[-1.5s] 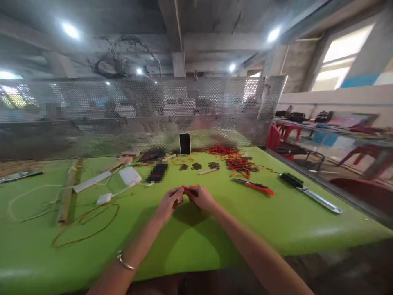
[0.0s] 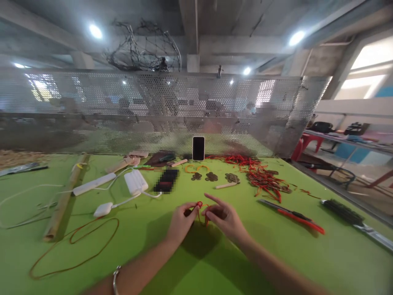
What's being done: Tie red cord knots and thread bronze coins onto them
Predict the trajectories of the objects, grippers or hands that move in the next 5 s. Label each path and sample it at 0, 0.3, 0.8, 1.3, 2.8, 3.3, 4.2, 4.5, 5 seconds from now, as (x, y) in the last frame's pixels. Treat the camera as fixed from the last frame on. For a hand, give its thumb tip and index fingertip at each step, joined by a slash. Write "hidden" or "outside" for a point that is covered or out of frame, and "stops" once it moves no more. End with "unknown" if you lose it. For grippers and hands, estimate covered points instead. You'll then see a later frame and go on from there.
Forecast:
red knotted cord with bronze coins: (200, 206) (202, 208) (202, 211) (203, 215) (202, 210) (200, 210) (201, 210) (202, 211) (205, 214)
left hand: (201, 205)/(201, 205) (201, 208)/(205, 207) (203, 211)/(205, 213) (204, 215)/(206, 219) (202, 209)/(203, 212) (200, 206)/(201, 211) (201, 206)/(203, 211) (203, 208)/(203, 211) (207, 216)/(208, 220)
right hand: (206, 212)/(203, 195) (203, 214)/(204, 194) (206, 213)/(202, 205) (207, 214)/(203, 213) (208, 215)/(207, 220) (210, 220)/(209, 225) (210, 219)/(210, 226) (210, 223)/(211, 229) (209, 215)/(207, 215)

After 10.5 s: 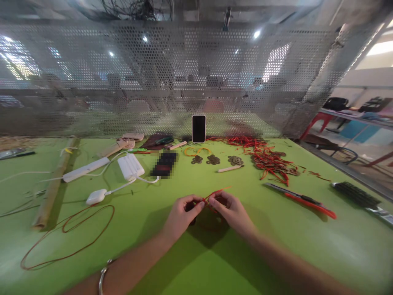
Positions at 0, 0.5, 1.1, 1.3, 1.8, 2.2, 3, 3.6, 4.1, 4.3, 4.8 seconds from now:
right hand: (209, 199)/(209, 202) (206, 204)/(206, 209) (208, 201)/(205, 206) (209, 202)/(207, 208) (209, 201)/(207, 207) (209, 201)/(207, 207) (207, 206)/(208, 212) (210, 199)/(206, 202) (210, 197)/(206, 201) (206, 205)/(204, 208) (207, 207)/(207, 208)

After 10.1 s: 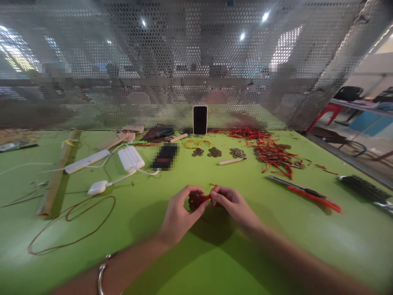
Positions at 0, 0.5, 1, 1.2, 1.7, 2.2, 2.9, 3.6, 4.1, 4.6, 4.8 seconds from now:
red knotted cord with bronze coins: (204, 198) (204, 198) (206, 198) (206, 198) (205, 204) (209, 209) (211, 205) (203, 203) (203, 202) (195, 190) (194, 188)
left hand: (207, 202)/(204, 195) (204, 201)/(204, 197) (204, 201)/(208, 197) (204, 203)/(208, 197) (203, 199)/(208, 200) (208, 206)/(211, 208) (211, 207)/(213, 213) (198, 202)/(208, 210) (200, 203)/(202, 207) (194, 192)/(198, 192) (194, 189)/(197, 189)
right hand: (211, 193)/(211, 201) (213, 192)/(211, 200) (211, 198)/(210, 198) (211, 200)/(210, 197) (216, 205)/(211, 205) (215, 209)/(212, 211) (215, 205)/(212, 199) (216, 187)/(215, 186) (216, 187)/(213, 186) (206, 221)/(196, 223) (203, 234)/(197, 234)

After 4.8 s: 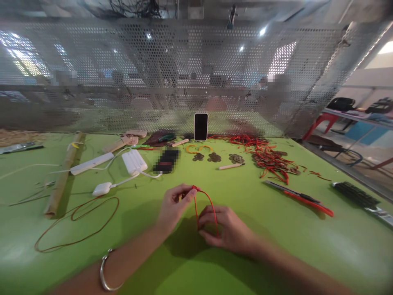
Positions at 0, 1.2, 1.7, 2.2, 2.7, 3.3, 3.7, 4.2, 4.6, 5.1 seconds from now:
red knotted cord with bronze coins: (196, 190) (201, 197) (201, 197) (202, 198) (202, 201) (204, 207) (207, 211) (207, 210) (207, 206) (208, 207)
left hand: (196, 191)/(198, 191) (203, 199)/(204, 199) (202, 200)/(204, 197) (203, 201)/(206, 199) (206, 203)/(208, 204) (210, 210)/(210, 215) (214, 213)/(213, 219) (213, 213)/(212, 219) (211, 209)/(211, 215) (210, 209)/(209, 217)
right hand: (204, 234)/(198, 234) (224, 199)/(223, 193) (208, 210)/(206, 195) (208, 205)/(207, 195) (207, 213)/(205, 194) (213, 207)/(206, 203) (213, 211)/(209, 209) (213, 209)/(211, 209) (212, 205)/(209, 205) (213, 201)/(213, 204)

